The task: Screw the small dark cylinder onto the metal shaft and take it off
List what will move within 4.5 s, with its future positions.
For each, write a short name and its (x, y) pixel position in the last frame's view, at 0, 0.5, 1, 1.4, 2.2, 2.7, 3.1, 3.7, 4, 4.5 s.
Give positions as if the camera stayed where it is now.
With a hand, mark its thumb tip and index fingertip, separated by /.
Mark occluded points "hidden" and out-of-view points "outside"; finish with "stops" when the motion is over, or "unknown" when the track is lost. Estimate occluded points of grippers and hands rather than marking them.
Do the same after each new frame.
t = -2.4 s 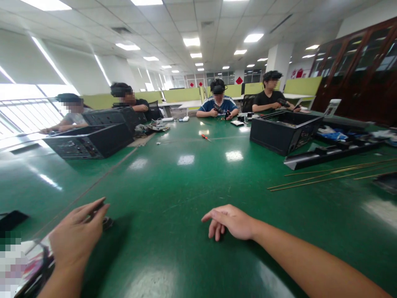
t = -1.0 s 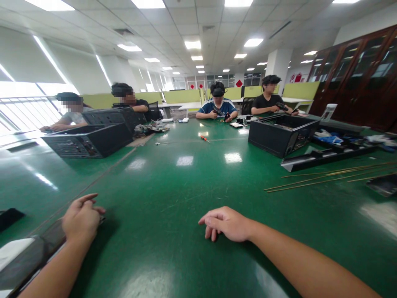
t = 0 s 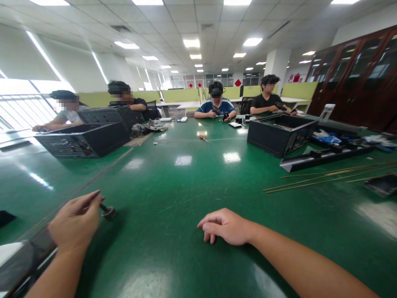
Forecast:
metal shaft with wide cylindrical base: (108, 212) (113, 209) (203, 214) (202, 215) (201, 210) (200, 209) (199, 209) (199, 206) stops
small dark ribbed cylinder: (101, 205) (108, 203) (211, 214) (214, 215) (213, 209) (213, 208) stops
left hand: (100, 196)/(97, 191) (127, 208)/(118, 206) (204, 218)/(211, 201) (205, 220)/(209, 211) (204, 214)/(208, 206) (203, 213)/(207, 205) (204, 213)/(206, 205) (204, 212)/(204, 200) (203, 213)/(202, 203) (203, 213)/(202, 202)
right hand: (201, 229)/(197, 233) (202, 229)/(197, 228) (216, 228)/(211, 191) (213, 227)/(209, 211) (212, 216)/(210, 212) (209, 212)/(209, 211) stops

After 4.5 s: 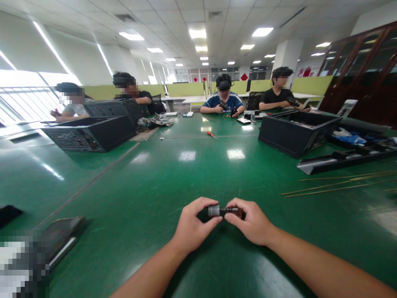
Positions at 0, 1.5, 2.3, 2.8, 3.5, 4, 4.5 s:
metal shaft with wide cylindrical base: (215, 211) (212, 210) (209, 209) (144, 189) (113, 199) (115, 208) (115, 208)
small dark ribbed cylinder: (228, 210) (230, 208) (232, 208) (231, 205) (233, 209) (225, 217) (101, 189)
left hand: (219, 218)/(218, 206) (216, 215)/(214, 205) (210, 215)/(212, 201) (153, 187)/(146, 185) (126, 193)/(106, 192) (233, 225)/(237, 215) (116, 183)/(106, 182)
right hand: (226, 216)/(226, 216) (229, 213)/(228, 209) (229, 213)/(229, 210) (233, 207)/(231, 207) (233, 209)/(232, 209) (226, 219)/(226, 227) (228, 211)/(218, 220)

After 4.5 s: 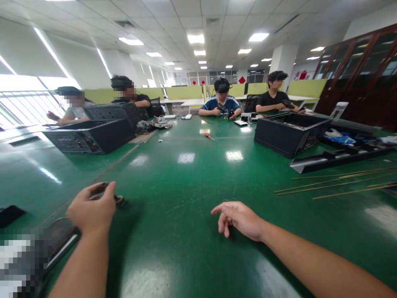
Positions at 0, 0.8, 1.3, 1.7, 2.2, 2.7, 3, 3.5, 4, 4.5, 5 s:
metal shaft with wide cylindrical base: (118, 200) (118, 200) (118, 200) (118, 200) (118, 200) (118, 200) (119, 198) (197, 197) (211, 214) (210, 219) (209, 219)
small dark ribbed cylinder: (102, 189) (113, 191) (110, 190) (108, 189) (105, 188) (109, 191) (111, 193) (199, 192) (222, 214) (223, 219) (222, 219)
left hand: (116, 182)/(106, 182) (120, 192)/(114, 188) (152, 192)/(149, 189) (139, 197)/(144, 192) (114, 186)/(107, 182) unknown
right hand: (221, 207)/(212, 216) (220, 215)/(213, 218) (219, 218)/(212, 220) (219, 220)/(212, 221) (218, 223)/(213, 222) (218, 225)/(212, 224) (218, 225)/(212, 224) (221, 216)/(222, 192) (221, 221)/(217, 217) (219, 225)/(218, 221) (220, 226)/(220, 224)

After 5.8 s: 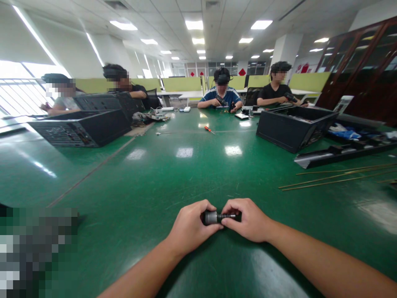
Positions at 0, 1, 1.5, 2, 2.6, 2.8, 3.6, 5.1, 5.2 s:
metal shaft with wide cylindrical base: (212, 218) (211, 217) (210, 215) (209, 215) (207, 211) (206, 210) (205, 209) hidden (117, 199)
small dark ribbed cylinder: (225, 216) (225, 215) (225, 214) (227, 213) (229, 210) (230, 210) (233, 209) (226, 207) (223, 208)
left hand: (219, 227)/(213, 215) (216, 224)/(212, 213) (215, 223)/(211, 212) (214, 222)/(210, 211) (212, 218)/(208, 208) (211, 217)/(207, 207) (210, 216)/(206, 205) (137, 183)/(108, 167) (164, 186)/(153, 168)
right hand: (224, 223)/(224, 221) (224, 221)/(224, 219) (224, 220)/(224, 217) (225, 218)/(225, 217) (226, 216)/(227, 215) (227, 215)/(227, 214) (228, 215)/(228, 213) (225, 214)/(223, 214) (223, 211)/(220, 213)

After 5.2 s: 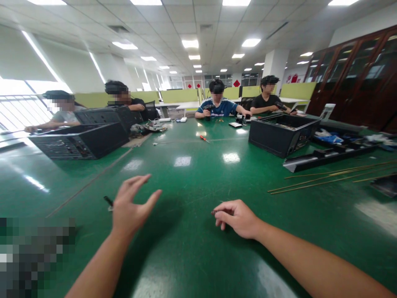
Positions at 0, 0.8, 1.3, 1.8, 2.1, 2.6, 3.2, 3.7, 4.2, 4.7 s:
metal shaft with wide cylindrical base: (110, 204) (110, 204) (110, 204) (110, 204) (111, 202) (196, 219) (200, 218) (202, 221) stops
small dark ribbed cylinder: (214, 213) (116, 180) (110, 189) (105, 196) (107, 198) (203, 217) (213, 220) (215, 219) stops
left hand: (159, 193)/(149, 177) (127, 179)/(120, 174) (106, 193)/(102, 186) (113, 197)/(111, 194) (124, 201)/(117, 202) (204, 221)/(208, 211) (209, 228)/(208, 213) (208, 227)/(212, 213) stops
right hand: (213, 215)/(212, 217) (214, 210)/(207, 224) (214, 216)/(209, 227) (214, 217)/(210, 227) (214, 218)/(210, 227) (214, 229)/(212, 209) (215, 228)/(209, 221) (212, 225)/(210, 223) (213, 224)/(212, 223) (213, 225)/(213, 225)

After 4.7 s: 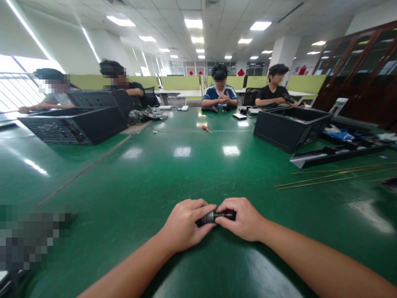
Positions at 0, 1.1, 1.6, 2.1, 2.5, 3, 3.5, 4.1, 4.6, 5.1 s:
metal shaft with wide cylindrical base: (208, 218) (207, 217) (205, 215) (204, 214) (204, 213) (203, 212) (203, 211) (202, 209) (201, 208) (136, 175)
small dark ribbed cylinder: (221, 215) (220, 215) (221, 212) (222, 211) (223, 209) (225, 208) (227, 208) (228, 207) (228, 206) (226, 211)
left hand: (213, 222)/(217, 209) (211, 223)/(216, 209) (209, 221)/(213, 207) (208, 220)/(212, 205) (207, 219)/(211, 204) (206, 218)/(210, 203) (205, 217)/(210, 203) (204, 215)/(208, 202) (203, 213)/(208, 200) (145, 175)/(138, 172)
right hand: (218, 220)/(217, 219) (217, 220)/(218, 219) (218, 218)/(218, 216) (219, 217)/(219, 214) (220, 215)/(220, 214) (221, 214)/(221, 213) (222, 213)/(222, 213) (223, 213)/(223, 212) (224, 212)/(223, 210) (223, 216)/(222, 215)

